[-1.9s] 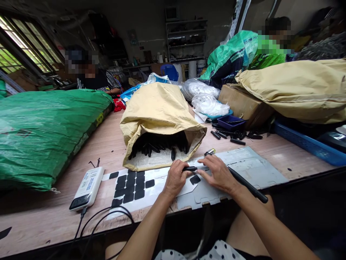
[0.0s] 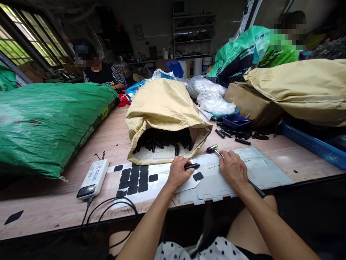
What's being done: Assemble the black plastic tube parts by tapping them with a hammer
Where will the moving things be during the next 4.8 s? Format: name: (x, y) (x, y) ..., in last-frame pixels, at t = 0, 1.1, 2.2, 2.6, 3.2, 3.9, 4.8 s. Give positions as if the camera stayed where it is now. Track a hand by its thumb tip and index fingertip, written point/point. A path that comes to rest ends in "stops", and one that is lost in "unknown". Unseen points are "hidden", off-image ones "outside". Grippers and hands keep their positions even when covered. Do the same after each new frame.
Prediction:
small hammer with black handle: (234, 169) (234, 170) (235, 170) (234, 169) (216, 178) (237, 173) (239, 176)
black plastic tube: (177, 149) (177, 149) (194, 164) (191, 165) (191, 165) (192, 165) (198, 169)
right hand: (222, 158)/(221, 154) (222, 157)/(221, 154) (221, 158)/(220, 154) (222, 158)/(220, 154) (211, 170)/(205, 165) (225, 162)/(223, 158) (224, 162)/(223, 157)

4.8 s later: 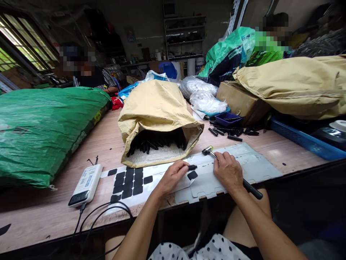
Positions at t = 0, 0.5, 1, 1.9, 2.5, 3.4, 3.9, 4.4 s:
small hammer with black handle: (230, 171) (230, 171) (230, 171) (230, 171) (230, 170) (206, 177) (231, 170) (231, 170)
black plastic tube: hidden hidden hidden (176, 157) (187, 164) (185, 165) (187, 164) (187, 162)
left hand: (189, 169)/(191, 172) (195, 218)/(189, 224) unknown
right hand: (217, 159)/(216, 154) (217, 159)/(215, 155) (217, 159)/(216, 154) (216, 159)/(215, 154) (217, 158)/(215, 154) (199, 168)/(194, 164) (217, 158)/(215, 154) (217, 157)/(216, 153)

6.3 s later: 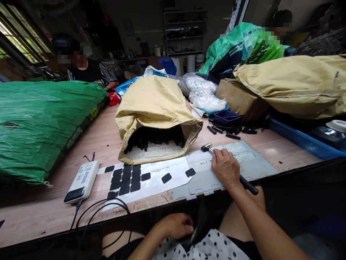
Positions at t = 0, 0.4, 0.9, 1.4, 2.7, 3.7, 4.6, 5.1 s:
black plastic tube: hidden hidden (182, 152) (185, 162) (184, 162) (196, 184) hidden hidden

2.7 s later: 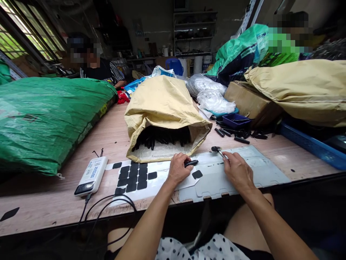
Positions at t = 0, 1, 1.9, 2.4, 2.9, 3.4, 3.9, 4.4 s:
black plastic tube: (191, 163) (205, 187) hidden hidden hidden hidden hidden hidden
left hand: (191, 166)/(191, 163) (204, 190)/(207, 188) (202, 231)/(199, 229) (160, 131)/(157, 129) (147, 130)/(143, 133) (169, 137)/(166, 135) (174, 147)/(171, 148) (178, 158)/(175, 158)

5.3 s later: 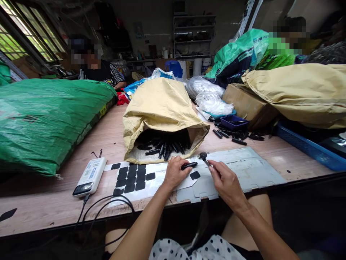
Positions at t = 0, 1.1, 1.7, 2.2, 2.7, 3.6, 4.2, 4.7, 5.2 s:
small hammer with black handle: (221, 178) (229, 171) (230, 172) (229, 172) (229, 173) (229, 173) (229, 172) (221, 183) (214, 182)
black plastic tube: (189, 165) (189, 165) (190, 165) (192, 227) hidden hidden hidden hidden hidden
black plastic tube: (167, 154) (167, 154) (167, 154) (167, 154) (167, 154) (176, 165) (189, 168) stops
left hand: (190, 168)/(191, 164) (189, 168)/(189, 164) (192, 167)/(191, 165) (198, 239)/(195, 231) unknown
right hand: (213, 167)/(208, 161) (217, 159)/(214, 154) (216, 159)/(215, 154) (215, 159)/(214, 155) (215, 159)/(215, 155) (215, 159)/(215, 155) (216, 159)/(214, 155) (211, 171)/(207, 163) (206, 174)/(200, 166)

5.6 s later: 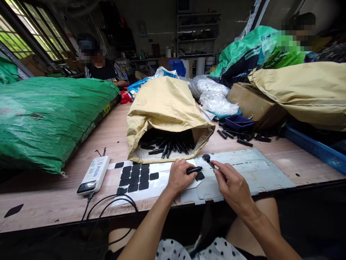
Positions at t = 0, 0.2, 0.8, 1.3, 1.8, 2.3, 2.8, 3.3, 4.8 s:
small hammer with black handle: (227, 180) (237, 175) (239, 173) (238, 173) (238, 173) (238, 173) (238, 173) (238, 173) (238, 176)
black plastic tube: (194, 170) (194, 169) (194, 169) (204, 239) hidden hidden hidden hidden hidden
black plastic tube: (156, 151) (156, 151) (156, 151) (156, 151) (156, 151) (155, 149) (173, 155) (194, 166) (194, 166)
left hand: (195, 173)/(196, 169) (195, 173)/(195, 168) (195, 172)/(195, 169) (205, 251)/(205, 241) (197, 229)/(197, 224) (157, 150)/(157, 147) (174, 158)/(173, 155) (195, 169)/(195, 165) (194, 170)/(195, 166)
right hand: (217, 170)/(212, 162) (226, 163)/(223, 156) (224, 159)/(224, 154) (224, 159)/(224, 155) (224, 158)/(224, 155) (224, 158)/(223, 155) (224, 159)/(224, 155) (224, 159)/(223, 156) (225, 162)/(222, 155)

